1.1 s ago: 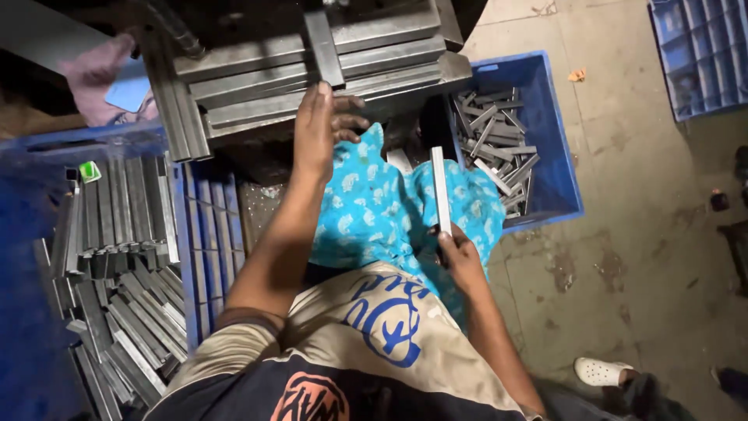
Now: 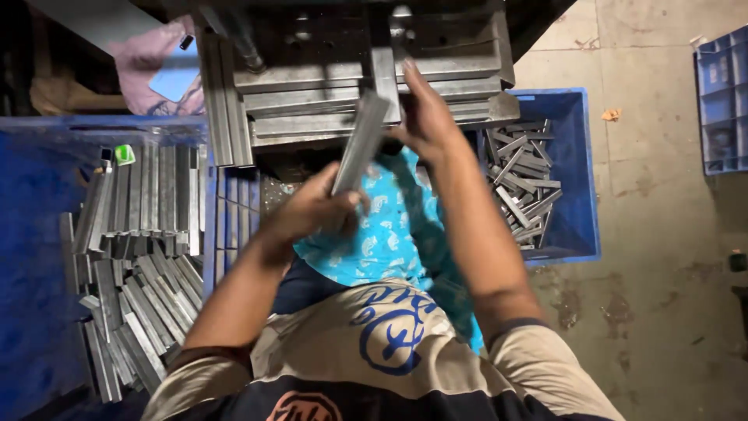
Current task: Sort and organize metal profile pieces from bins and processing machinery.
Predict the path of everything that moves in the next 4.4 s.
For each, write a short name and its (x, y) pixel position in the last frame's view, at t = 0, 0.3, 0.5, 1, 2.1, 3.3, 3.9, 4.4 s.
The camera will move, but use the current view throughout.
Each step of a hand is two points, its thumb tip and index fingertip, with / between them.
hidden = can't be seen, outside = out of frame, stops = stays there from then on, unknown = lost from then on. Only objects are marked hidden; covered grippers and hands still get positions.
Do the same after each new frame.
square metal tube: (385, 72) (395, 112) (424, 192) (390, 181) (412, 175) (362, 100) (355, 98) (390, 18)
square metal tube: (360, 145) (328, 100) (331, 85) (387, 84) (387, 84) (449, 186) (394, 181) (453, 191)
left hand: (365, 203)/(370, 188) (344, 81)/(364, 77) (341, 48)/(350, 60) (368, 212)/(371, 199) (392, 203)/(394, 201) (366, 81)/(375, 76) (352, 58)/(362, 71) outside/(400, 4)
right hand: (404, 69)/(370, 99) (386, 165)/(388, 182) (430, 221)/(430, 240) (429, 139)/(394, 178) (458, 115)/(424, 153) (465, 220)/(447, 224) (420, 199)/(410, 217) (473, 224)/(457, 199)

